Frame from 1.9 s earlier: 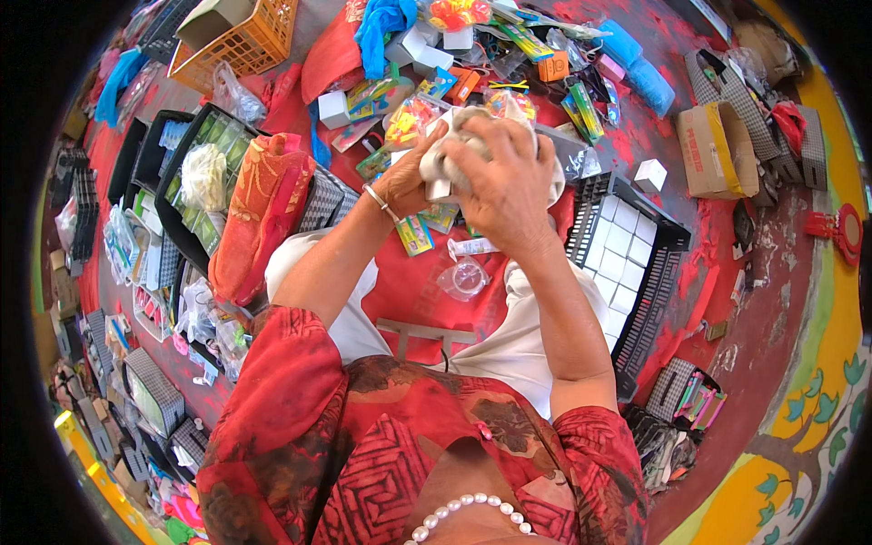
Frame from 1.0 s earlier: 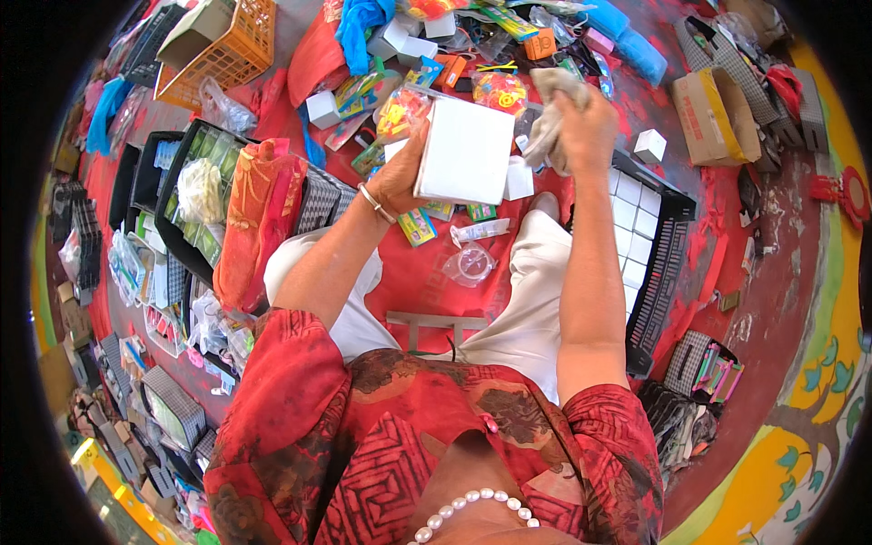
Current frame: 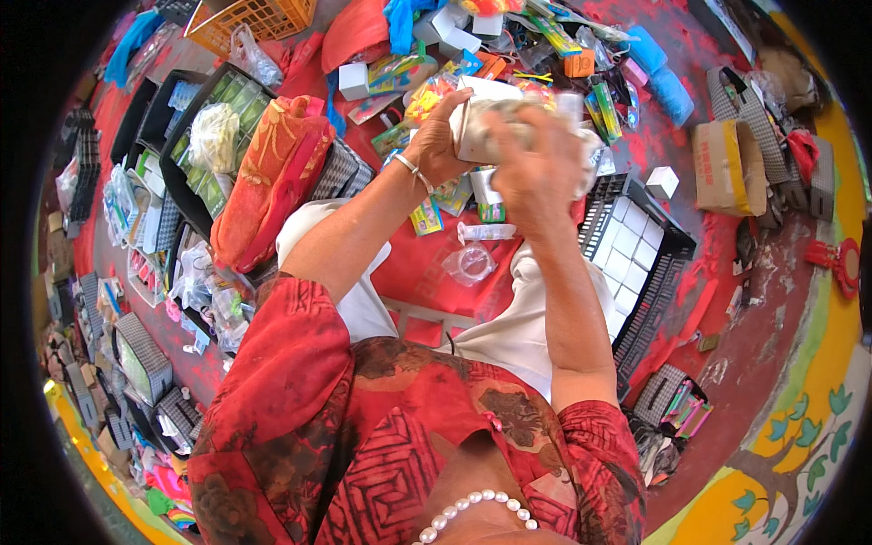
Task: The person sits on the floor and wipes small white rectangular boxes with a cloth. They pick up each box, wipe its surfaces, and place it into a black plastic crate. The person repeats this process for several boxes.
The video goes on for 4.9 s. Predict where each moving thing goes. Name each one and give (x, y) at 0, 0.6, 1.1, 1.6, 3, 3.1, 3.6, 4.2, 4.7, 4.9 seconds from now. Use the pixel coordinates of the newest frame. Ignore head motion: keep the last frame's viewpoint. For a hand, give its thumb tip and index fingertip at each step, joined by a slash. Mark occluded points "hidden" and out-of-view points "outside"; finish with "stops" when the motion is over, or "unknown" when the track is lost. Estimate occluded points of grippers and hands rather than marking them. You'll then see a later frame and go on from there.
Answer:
beige cloth: (511, 129) (476, 113) (476, 123) (485, 195) (508, 186) (510, 184) (536, 186) (619, 147) (616, 154) (565, 137)
small white box: (484, 116) (474, 95) (475, 102) (462, 90) (453, 77) (455, 78) (495, 106) (497, 121) (518, 145) (505, 160)
left hand: (463, 85)/(496, 96) (449, 75)/(483, 85) (455, 80)/(486, 87) (418, 61)/(459, 62) (402, 57)/(452, 48) (404, 56)/(455, 48) (460, 81)/(495, 89) (462, 104)/(492, 102) (502, 183)/(509, 93) (498, 190)/(512, 104)
right hand: (510, 148)/(496, 115) (485, 140)/(475, 110) (495, 140)/(488, 117) (488, 157)/(489, 149) (532, 140)/(529, 142) (539, 133)/(534, 136) (535, 152)/(537, 137) (621, 127)/(627, 120) (644, 126)/(641, 125) (534, 118)/(542, 102)

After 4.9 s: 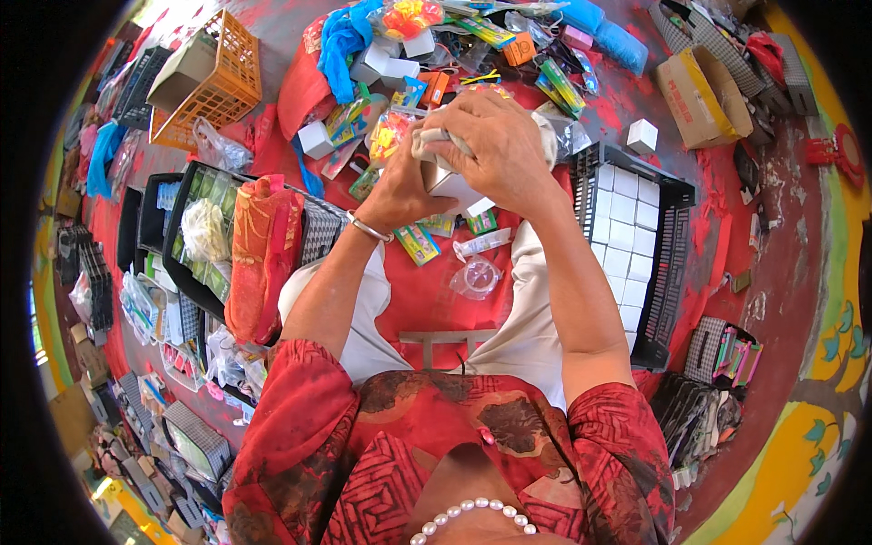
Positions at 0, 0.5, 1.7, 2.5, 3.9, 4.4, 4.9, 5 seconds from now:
beige cloth: (490, 136) (500, 200) (514, 137) (452, 224) (409, 143) (357, 133) (464, 187) (474, 197)
small white box: (452, 177) (425, 134) (456, 161) (403, 140) (470, 106) (515, 92) (522, 107) (536, 94)
left hand: (456, 207)/(440, 121) (388, 136)/(419, 115) (455, 192)/(425, 97) (398, 138)/(391, 102) (414, 128)/(416, 107) (325, 135)/(356, 115) (467, 194)/(469, 152) (467, 200)/(473, 157)
right hand: (452, 131)/(456, 112) (505, 110)/(492, 115) (499, 106)/(502, 103) (420, 164)/(421, 138) (482, 124)/(496, 76) (569, 105)/(516, 85) (544, 103)/(543, 88) (564, 99)/(551, 87)

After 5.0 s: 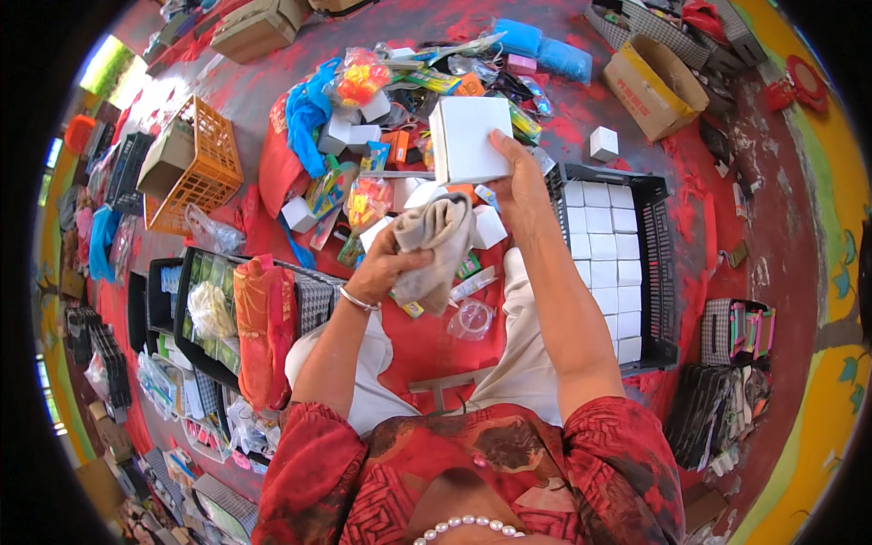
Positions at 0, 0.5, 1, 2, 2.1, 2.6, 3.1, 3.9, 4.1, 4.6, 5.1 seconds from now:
beige cloth: (436, 248) (406, 235) (410, 251) (404, 254) (405, 255) (415, 259) (413, 262) (408, 228) (397, 228) (393, 231) (447, 255)
small white box: (471, 139) (486, 144) (605, 311) (640, 335) (638, 337) (637, 340) (634, 345) hidden hidden hidden hidden
small white box: (488, 226) (488, 226) (488, 226) (488, 226) (488, 226) (488, 226) (488, 226) (488, 226) (488, 226) (478, 233) (506, 170)
left hand: (429, 252)/(428, 212) (395, 218)/(404, 210) (408, 239)/(409, 229) (404, 245)/(400, 236) (405, 247)/(400, 237) (418, 253)/(411, 247) (419, 258)/(412, 255) (404, 219)/(399, 211) (393, 220)/(385, 208) (386, 226)/(381, 217) (444, 242)/(444, 236)
right hand: (495, 137)/(485, 128) (535, 134)/(498, 122) (632, 305)/(625, 302) (647, 344)/(667, 331) (644, 344)/(665, 331) (641, 348)/(660, 332) (628, 339)/(648, 339) (554, 214)/(554, 205) (479, 233)/(487, 198) (473, 237)/(484, 212) (533, 160)/(509, 148)

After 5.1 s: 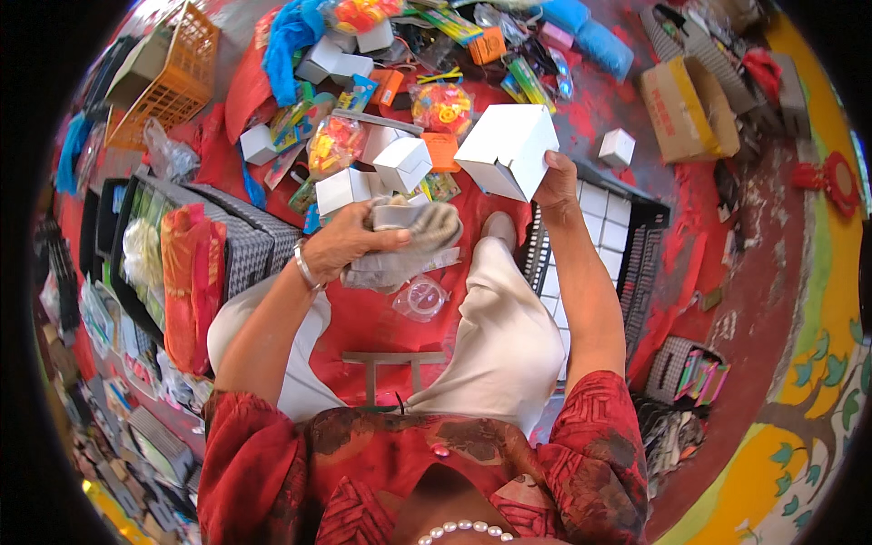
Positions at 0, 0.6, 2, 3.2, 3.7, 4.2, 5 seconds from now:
beige cloth: (406, 245) (371, 279) (384, 290) (350, 230) (507, 126) (471, 126) (402, 149)
small white box: (507, 151) (432, 165) (384, 191) (329, 127) (364, 160) (365, 203) (341, 189)
left hand: (405, 231)/(408, 218) (364, 248)/(400, 185) (355, 201)/(402, 187) (269, 153)/(351, 130) (296, 163)/(370, 141) (312, 199)/(380, 159) (341, 204)/(362, 148)
right hand: (543, 151)/(517, 126) (493, 168)/(467, 123) (399, 219)/(393, 112) (335, 262)/(393, 158) (472, 174)/(492, 131) (489, 90)/(506, 78) (404, 158)/(416, 143)

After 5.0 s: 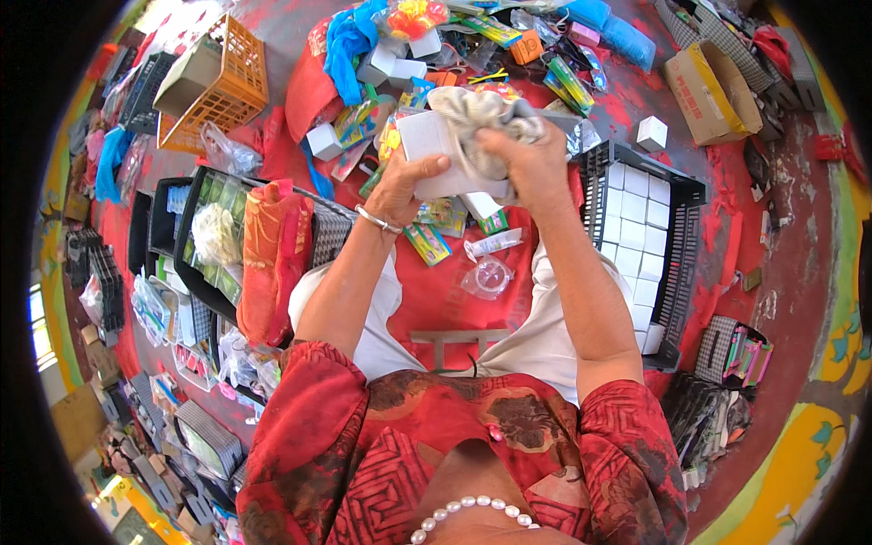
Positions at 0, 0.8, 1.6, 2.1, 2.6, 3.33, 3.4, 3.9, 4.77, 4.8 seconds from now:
beige cloth: (488, 125) (543, 138) (519, 119) (520, 159) (493, 163) (464, 121) (448, 133) (498, 128) (483, 167) (469, 181)
small white box: (443, 154) (448, 161) (420, 146) (393, 122) (427, 125) (438, 156) (425, 154) (433, 141) (428, 109) (425, 110)
left hand: (449, 161)/(453, 126) (431, 178)/(449, 136) (387, 136)/(421, 125) (357, 129)/(406, 111) (401, 135)/(411, 127) (411, 137)/(450, 132) (398, 133)/(440, 127) (405, 139)/(446, 134) (392, 122)/(436, 112) (388, 124)/(435, 111)
right hand: (491, 131)/(498, 121) (546, 103)/(554, 98) (501, 115)/(504, 99) (509, 126)/(519, 123) (484, 113)/(496, 108) (463, 124)/(476, 103) (440, 153)/(449, 128) (493, 105)/(515, 97) (491, 129)/(489, 127) (477, 139)/(474, 137)

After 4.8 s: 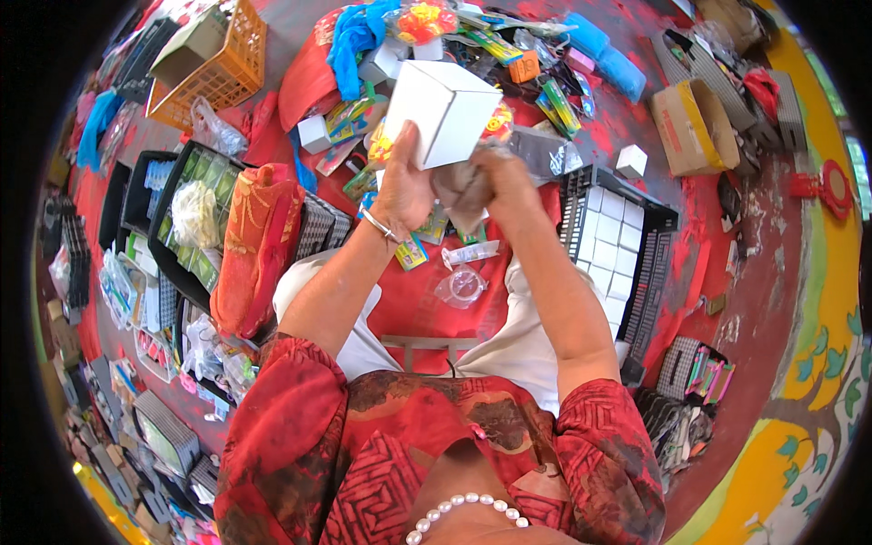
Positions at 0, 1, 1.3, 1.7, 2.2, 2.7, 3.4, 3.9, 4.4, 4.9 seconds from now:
beige cloth: (466, 188) (457, 202) (470, 220) (446, 226) (448, 233) (450, 236) (455, 220) (379, 151) (377, 157) (462, 231)
small white box: (441, 113) (485, 152) (641, 253) (632, 329) (626, 327) (626, 330) (627, 321) hidden hidden hidden
small white box: (466, 209) (466, 209) (466, 209) (466, 209) (466, 209) (466, 209) (466, 209) (466, 209) (466, 213) (502, 129)
left hand: (405, 120)/(445, 116) (455, 126)/(464, 136) (465, 169)/(462, 156) (447, 187)/(443, 177) (451, 196)/(444, 188) (457, 202)/(450, 194) (447, 183)/(446, 176) (351, 113)/(353, 108) (346, 117)/(350, 112) (464, 144)/(482, 158)
right hand: (480, 149)/(476, 146) (513, 179)/(518, 146) (626, 263)/(656, 249) (622, 333)/(646, 332) (613, 331)/(641, 334) (606, 326)/(627, 332) (621, 312)/(629, 318) (495, 194)/(508, 178) (466, 210)/(486, 199) (509, 152)/(532, 121)

